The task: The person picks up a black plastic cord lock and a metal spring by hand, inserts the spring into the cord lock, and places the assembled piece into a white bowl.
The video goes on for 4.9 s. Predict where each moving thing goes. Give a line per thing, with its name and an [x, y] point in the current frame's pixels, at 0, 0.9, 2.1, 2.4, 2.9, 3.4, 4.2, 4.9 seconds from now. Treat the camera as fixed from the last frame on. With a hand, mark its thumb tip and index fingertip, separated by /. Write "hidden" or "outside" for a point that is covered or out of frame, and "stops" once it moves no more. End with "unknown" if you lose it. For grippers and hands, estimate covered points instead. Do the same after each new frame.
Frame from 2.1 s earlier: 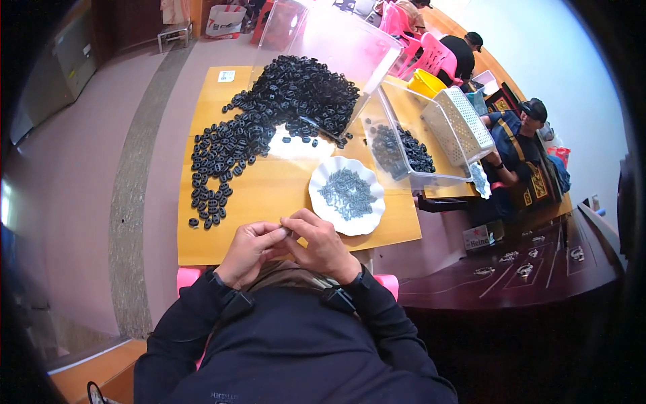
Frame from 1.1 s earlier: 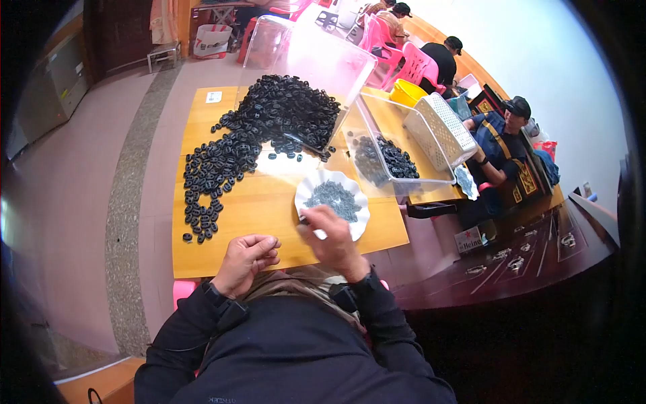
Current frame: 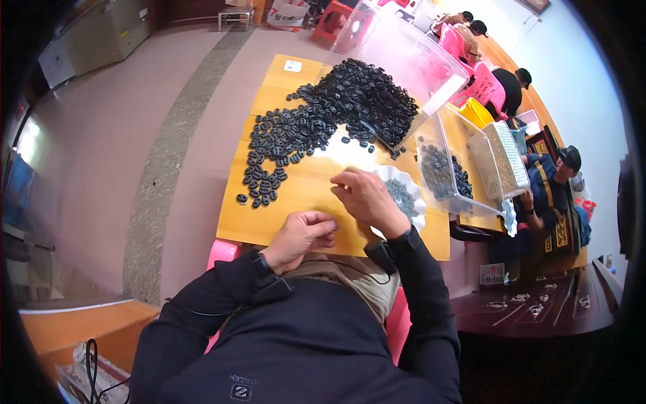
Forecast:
black oval cord lock shell: hidden hidden [345, 139] [332, 156] [329, 163] stops
small black cord lock plunger: hidden hidden hidden hidden [325, 152] [311, 172] [320, 195] [322, 207]
left hand: [332, 222]/[336, 224] [331, 222]/[335, 218] [332, 223]/[336, 218] [329, 222]/[333, 218] [331, 224]/[335, 221] [336, 222]/[341, 219] [322, 216]/[328, 217] [311, 210]/[315, 207]
right hand: [339, 186]/[338, 180] [306, 171]/[305, 165] [346, 145]/[349, 143] [337, 160]/[338, 157] [331, 155]/[331, 150] [332, 156]/[332, 157] [333, 210]/[324, 199] [342, 234]/[337, 220]

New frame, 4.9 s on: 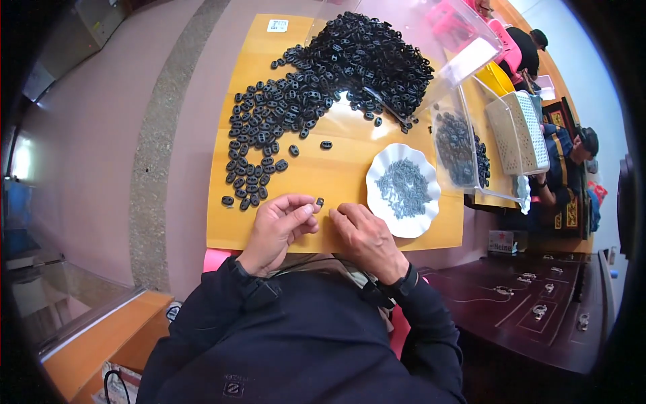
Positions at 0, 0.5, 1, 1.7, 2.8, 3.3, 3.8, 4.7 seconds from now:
small black cord lock plunger: [320, 202] [320, 202] [318, 200] hidden [362, 228] [361, 230] [362, 229] [357, 228]
left hand: [307, 208]/[313, 202] [312, 207]/[311, 198] [318, 203]/[316, 193] [317, 208]/[310, 201] [357, 221]/[357, 222] [355, 220]/[356, 226] [359, 221]/[360, 226] [352, 222]/[356, 225]
right hand: [345, 228]/[339, 214] [395, 210]/[395, 202] [395, 199]/[394, 198] [403, 195]/[403, 194] [365, 229]/[371, 223] [363, 230]/[371, 225] [363, 225]/[369, 222] [359, 228]/[365, 223]

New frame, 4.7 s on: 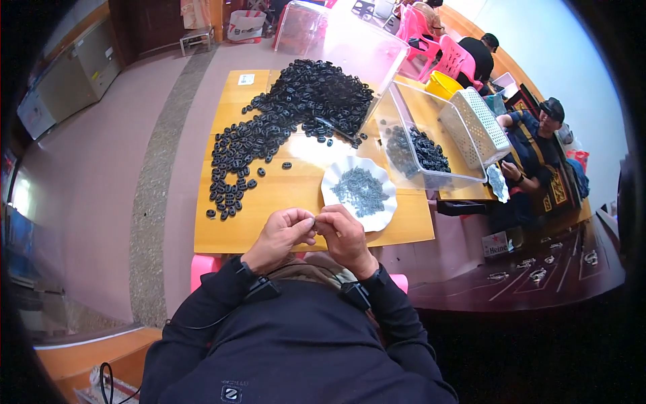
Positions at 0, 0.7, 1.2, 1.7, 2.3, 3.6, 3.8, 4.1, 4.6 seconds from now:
right hand: [318, 224]/[321, 218] [318, 224]/[319, 217] [320, 234]/[314, 220] [320, 231]/[319, 225] [319, 237]/[321, 230] stops

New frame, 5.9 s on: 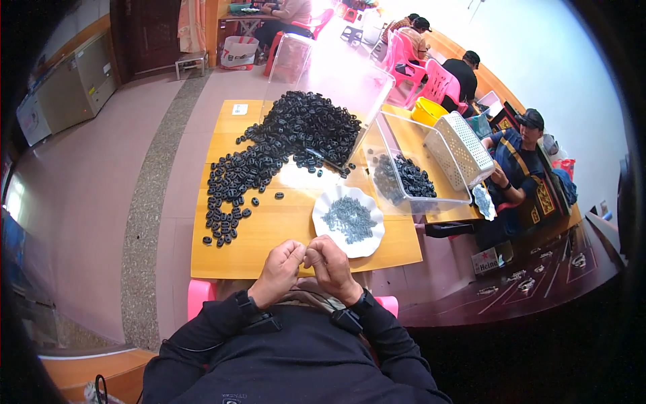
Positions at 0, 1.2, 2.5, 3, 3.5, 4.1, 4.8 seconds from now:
left hand: [304, 245]/[308, 257] [307, 259]/[309, 264] [307, 254]/[306, 258] [312, 263]/[312, 268] [308, 256]/[309, 261] [306, 253]/[305, 258] [285, 232]/[286, 243]
right hand: [309, 251]/[312, 252] [314, 258]/[317, 260] [314, 251]/[317, 255] [316, 257]/[317, 265] [313, 258]/[310, 254] [311, 259]/[314, 254] [349, 230]/[346, 224]

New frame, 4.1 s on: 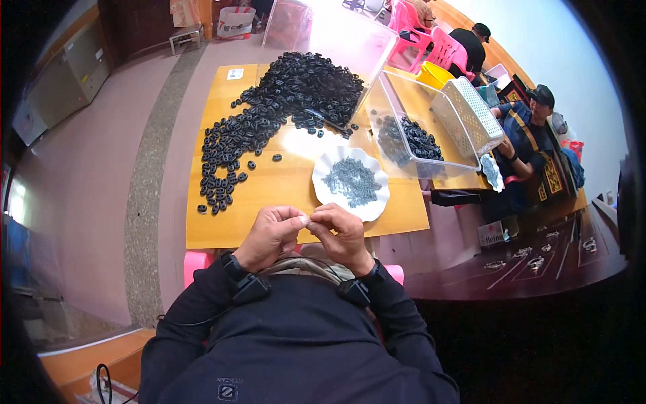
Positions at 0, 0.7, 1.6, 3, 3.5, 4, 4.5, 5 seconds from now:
small black cord lock plunger: [308, 219] hidden hidden [310, 213] [308, 213] [299, 208] stops
small metal spring: hidden hidden hidden [313, 214] [310, 213] [301, 208] [304, 209] [332, 190]
left hand: [304, 217]/[304, 223] [283, 196]/[283, 207] [286, 199]/[283, 208] [306, 212]/[309, 218] [304, 211]/[310, 219] [295, 207]/[298, 214] stops
right hand: [311, 223]/[313, 218] [352, 193]/[349, 186] [342, 193]/[341, 189] [321, 217]/[323, 215] [313, 218]/[318, 216] [306, 214]/[306, 207] [308, 210]/[309, 208] [333, 191]/[334, 194]

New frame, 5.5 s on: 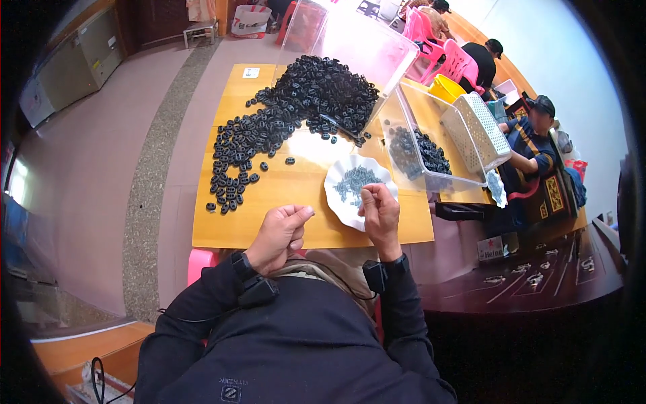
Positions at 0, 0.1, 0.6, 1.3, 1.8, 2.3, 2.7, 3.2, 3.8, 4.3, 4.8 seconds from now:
small black cord lock plunger: [312, 212] [322, 208] [330, 185] [310, 212] [314, 210] [317, 215] [318, 219] [317, 219] [316, 220] stops
small metal spring: [363, 189] [367, 188] [371, 188] [339, 207] [327, 213] [321, 216] [323, 218] [321, 219] [321, 221] stops
left hand: [311, 209]/[311, 217] [321, 205]/[320, 211] [329, 185]/[332, 188] [306, 210]/[310, 204] [310, 212]/[314, 211] [313, 218]/[316, 212] [313, 221]/[316, 213] [310, 220]/[312, 214] [311, 221]/[312, 217] stops
right hand: [365, 191]/[364, 192] [369, 190]/[367, 190] [370, 191]/[370, 189] [339, 210]/[340, 210] [330, 215]/[330, 214] [323, 219]/[324, 217] [325, 218]/[325, 216] [325, 221]/[324, 218] [325, 222]/[325, 221] stops

